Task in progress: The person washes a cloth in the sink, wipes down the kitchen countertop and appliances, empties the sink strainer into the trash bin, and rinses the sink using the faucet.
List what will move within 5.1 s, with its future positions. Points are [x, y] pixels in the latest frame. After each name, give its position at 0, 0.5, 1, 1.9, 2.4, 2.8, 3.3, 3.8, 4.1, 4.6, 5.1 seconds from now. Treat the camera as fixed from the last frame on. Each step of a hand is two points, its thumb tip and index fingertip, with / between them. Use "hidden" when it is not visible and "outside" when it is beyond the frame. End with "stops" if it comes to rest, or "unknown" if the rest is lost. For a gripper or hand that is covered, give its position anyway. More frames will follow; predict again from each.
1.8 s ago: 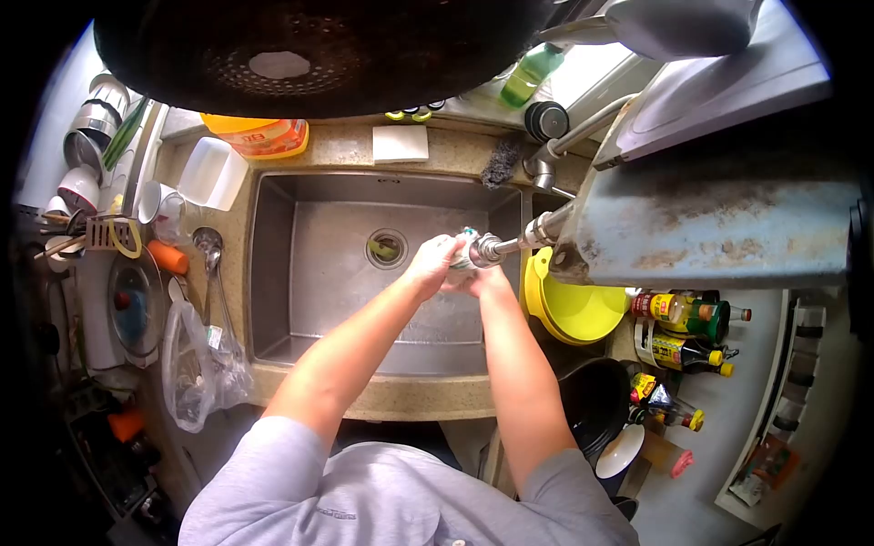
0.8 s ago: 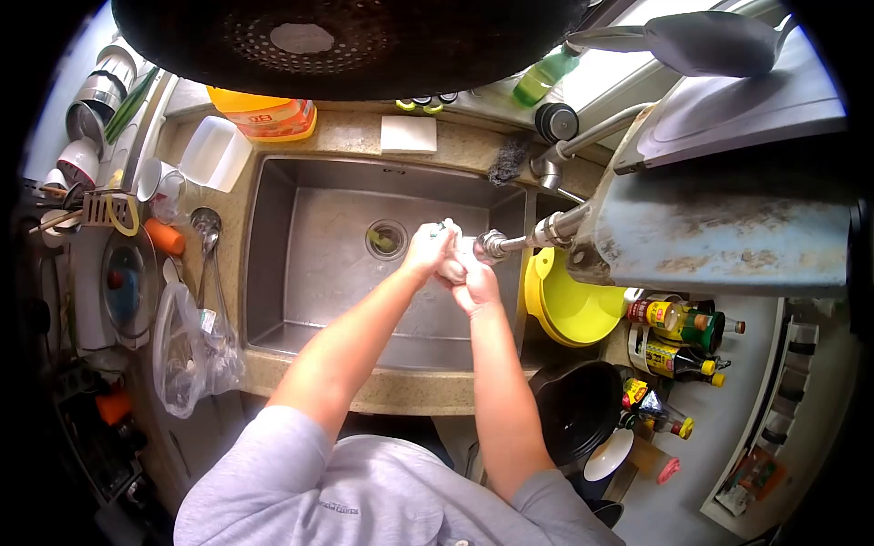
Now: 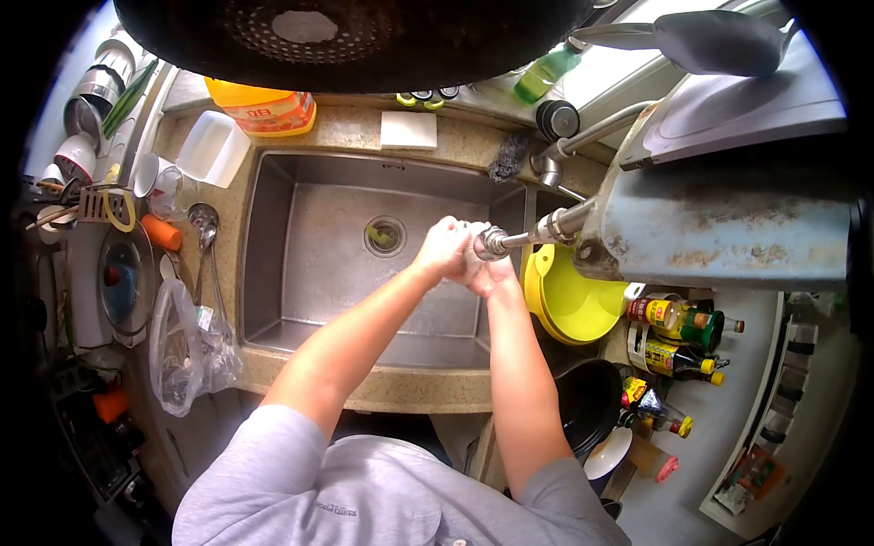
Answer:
plain off-white cloth: [471, 259] [464, 242] [462, 246] [461, 247] [472, 259] [452, 265] [390, 308] [313, 319] [316, 316] [319, 312] [323, 307]
white cloth with green trim: [474, 239] [471, 235] [467, 229] [471, 241] [475, 247] [452, 257] [409, 288] [335, 297] [329, 297] [319, 296] [310, 295]
left hand: [470, 233]/[464, 235] [464, 227]/[473, 235] [453, 221]/[466, 234] [466, 227]/[476, 240] [475, 220]/[490, 233] [453, 241]/[462, 244] [366, 268]/[390, 281] [336, 316]/[329, 302] [370, 270]/[360, 263] [332, 259]/[337, 263] [284, 312]/[300, 292]
right hand: [481, 224]/[468, 223] [454, 231]/[464, 233] [447, 240]/[451, 246] [447, 247]/[460, 242] [514, 229]/[500, 225] [573, 166]/[569, 172] [412, 273]/[374, 274] [314, 317]/[307, 313] [331, 308]/[334, 302] [331, 304]/[351, 293] [341, 303]/[339, 284]

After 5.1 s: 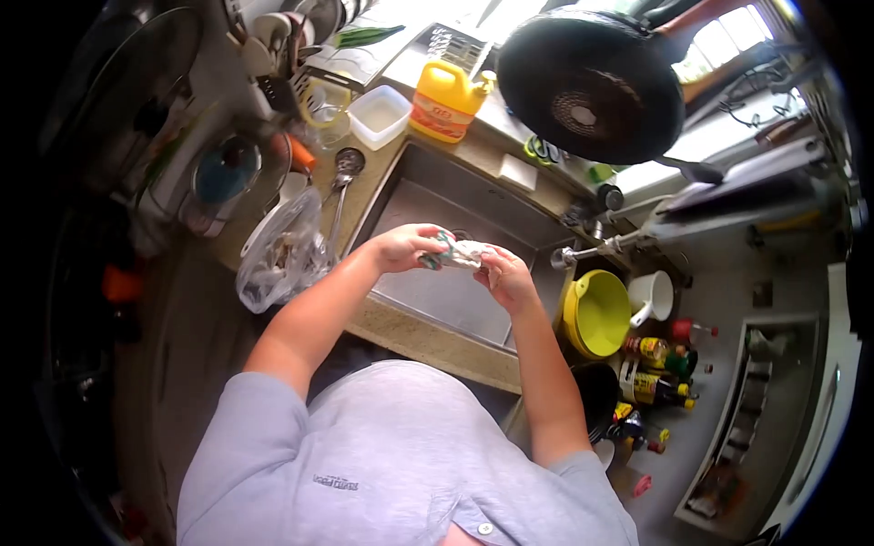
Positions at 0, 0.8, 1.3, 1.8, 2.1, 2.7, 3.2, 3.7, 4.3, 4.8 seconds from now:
plain off-white cloth: [468, 254] [497, 285] [475, 313] [349, 346] [212, 444] [124, 390] [123, 420] [116, 425] [116, 451] [116, 454]
white cloth with green trim: [438, 251] [412, 262] [390, 302] [354, 388] [354, 388] hidden hidden hidden hidden hidden
left hand: [444, 246]/[453, 239] [421, 271]/[413, 259] [425, 343]/[407, 334] [300, 320]/[346, 312] [198, 445]/[197, 432] [145, 465]/[147, 463] [134, 466]/[137, 465] [135, 491]/[137, 490] [143, 507]/[145, 506] [141, 509]/[143, 508]
right hand: [484, 255]/[479, 245] [503, 280]/[499, 280] [490, 308]/[482, 295] [371, 357]/[355, 333] [198, 422]/[198, 413] [132, 408]/[121, 386] [130, 437]/[124, 427] [119, 434]/[111, 420] [115, 456]/[108, 447] [121, 459]/[113, 451]

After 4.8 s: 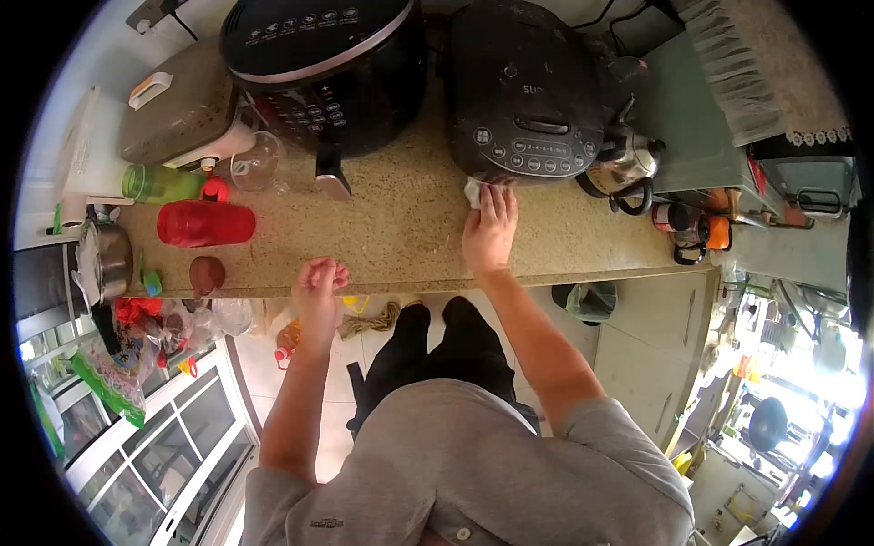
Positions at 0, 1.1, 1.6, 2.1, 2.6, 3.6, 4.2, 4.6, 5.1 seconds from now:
plain off-white cloth: [483, 192] [457, 237] [471, 206] [369, 203] [494, 243] [481, 237] [358, 277] [281, 244] [305, 242]
clear stemmed glass: [259, 164] [259, 164] [261, 164] [268, 230] [402, 199] [406, 171] stops
red water bottle: [206, 224] [206, 224] [206, 224] [206, 224] [206, 224] [206, 204] [256, 142] stops
left hand: [330, 263]/[332, 262] [248, 277]/[246, 274] [273, 172]/[283, 177] [267, 251]/[276, 251] [396, 220]/[397, 224] [226, 213]/[194, 203] [262, 165]/[215, 151] [244, 184]/[239, 172] [224, 240]/[222, 238]
right hand: [481, 210]/[487, 184] [437, 263]/[450, 241] [462, 225]/[476, 204] [383, 222]/[372, 208] [526, 248]/[517, 241] [494, 243]/[500, 229] [386, 273]/[377, 253] [283, 269]/[273, 254] [321, 266]/[310, 255]

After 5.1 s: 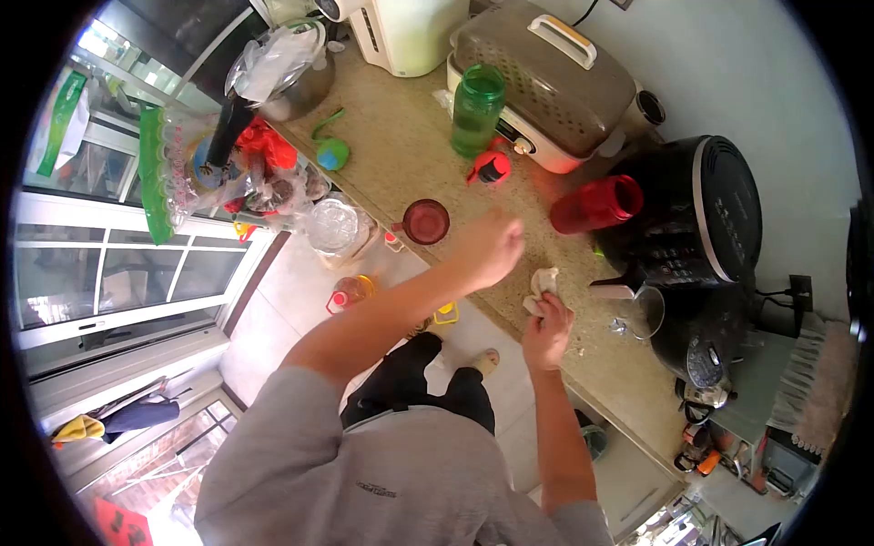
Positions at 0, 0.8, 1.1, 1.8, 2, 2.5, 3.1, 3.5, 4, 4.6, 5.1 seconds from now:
plain off-white cloth: [542, 291] [385, 106] [406, 141] [531, 290] [486, 227] [526, 201] [538, 292] [541, 294] [542, 295] [546, 297] [552, 279]
small reddish-brown cup: [425, 221] [345, 228] [347, 187] [423, 190] stops
green and blue bottle lid: [332, 154] [332, 154] [332, 154] [332, 154] [332, 154] [332, 154] [359, 110] [488, 72] [480, 76] stops
red and black bottle lid: [492, 168] [492, 168] [492, 168] [492, 168] [492, 168] [492, 168] [492, 168] [492, 168] [498, 164] [634, 184] [627, 190]
left hand: [515, 239]/[511, 234] [327, 230]/[328, 240] [332, 191]/[326, 209] [413, 190]/[398, 209] [412, 187]/[397, 208] [333, 180]/[307, 180] [375, 123]/[347, 105] [513, 107]/[481, 52] [520, 190]/[493, 162] [663, 224]/[632, 189] [601, 262]/[582, 218]
right hand: [538, 318]/[539, 304] [373, 139]/[372, 116] [387, 170]/[394, 144] [501, 320]/[515, 294] [467, 262]/[470, 235] [511, 228]/[517, 198] [524, 318]/[528, 296] [525, 318]/[530, 297] [522, 319]/[532, 298] [524, 322]/[535, 301] [529, 301]/[540, 277]

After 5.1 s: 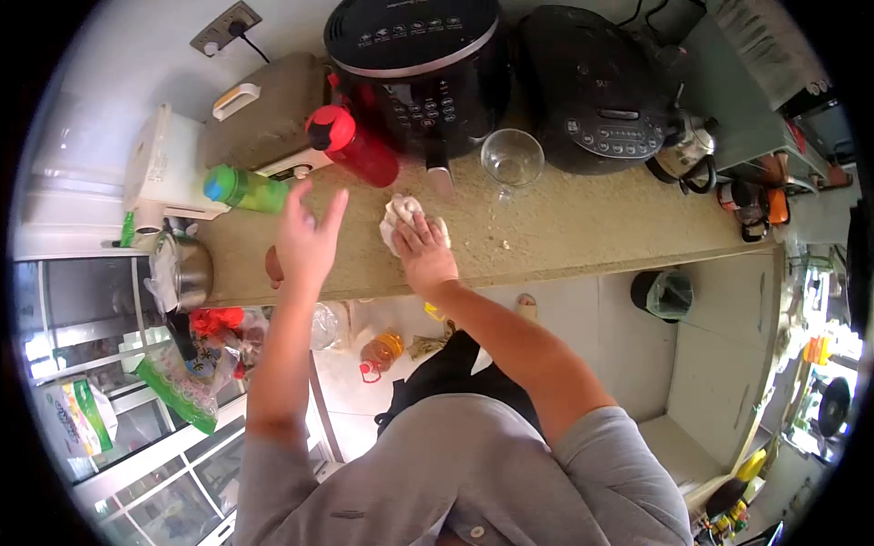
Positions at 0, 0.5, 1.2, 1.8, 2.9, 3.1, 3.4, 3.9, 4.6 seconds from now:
plain off-white cloth: [408, 224] [541, 234] [459, 206] [439, 252] [545, 256] [604, 232] [620, 231] [709, 307] [748, 404]
small white cap: hidden hidden hidden hidden hidden hidden hidden [647, 315] [701, 315]
left hand: [344, 196]/[311, 188] [347, 318]/[334, 314] [356, 325]/[345, 320] [356, 325]/[345, 319] [358, 303]/[357, 303] [360, 306]/[361, 307] [391, 297]/[391, 298] [661, 291]/[662, 308] [707, 309]/[707, 313]
right hand: [408, 257]/[397, 233] [548, 260]/[539, 239] [440, 227]/[449, 206] [462, 283]/[442, 270] [551, 274]/[537, 261] [611, 243]/[605, 227] [617, 234]/[615, 224] [716, 314]/[715, 295] [751, 410]/[752, 402]

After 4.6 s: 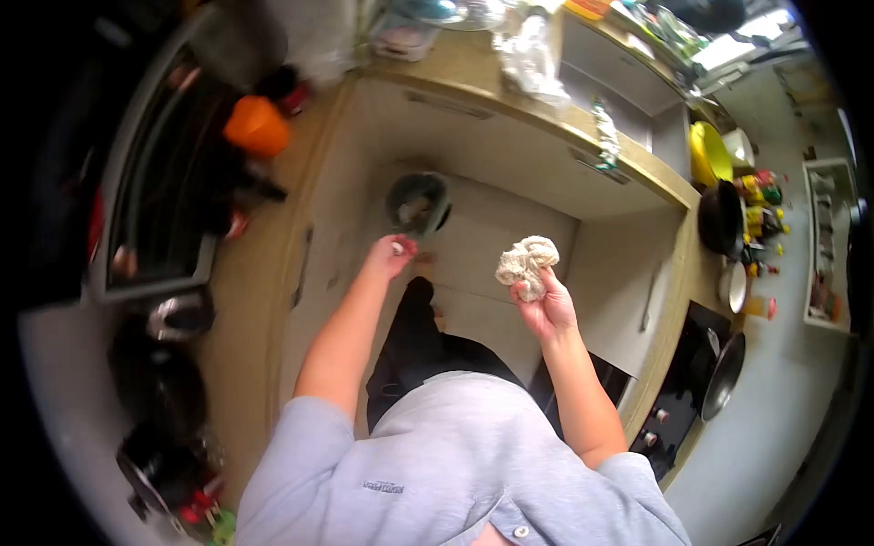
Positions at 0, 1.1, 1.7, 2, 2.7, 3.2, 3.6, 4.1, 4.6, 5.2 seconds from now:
plain off-white cloth: [527, 266] [668, 110] [663, 110] [666, 112] [668, 110] [662, 117] [659, 109] [667, 107] stops
left hand: [395, 235]/[401, 234] [663, 91]/[663, 93] [665, 105]/[665, 108] [670, 107]/[668, 111] [661, 107]/[657, 109] [668, 104]/[670, 111] [657, 103]/[661, 109] [678, 117]/[677, 116] [648, 119]/[646, 124] [614, 123]/[601, 117]
right hand: [545, 262]/[535, 248] [679, 122]/[671, 118] [695, 109]/[693, 107] [668, 106]/[669, 105] [679, 113]/[678, 114] [673, 115]/[660, 112] [660, 102]/[662, 105] [674, 104]/[668, 102] stops

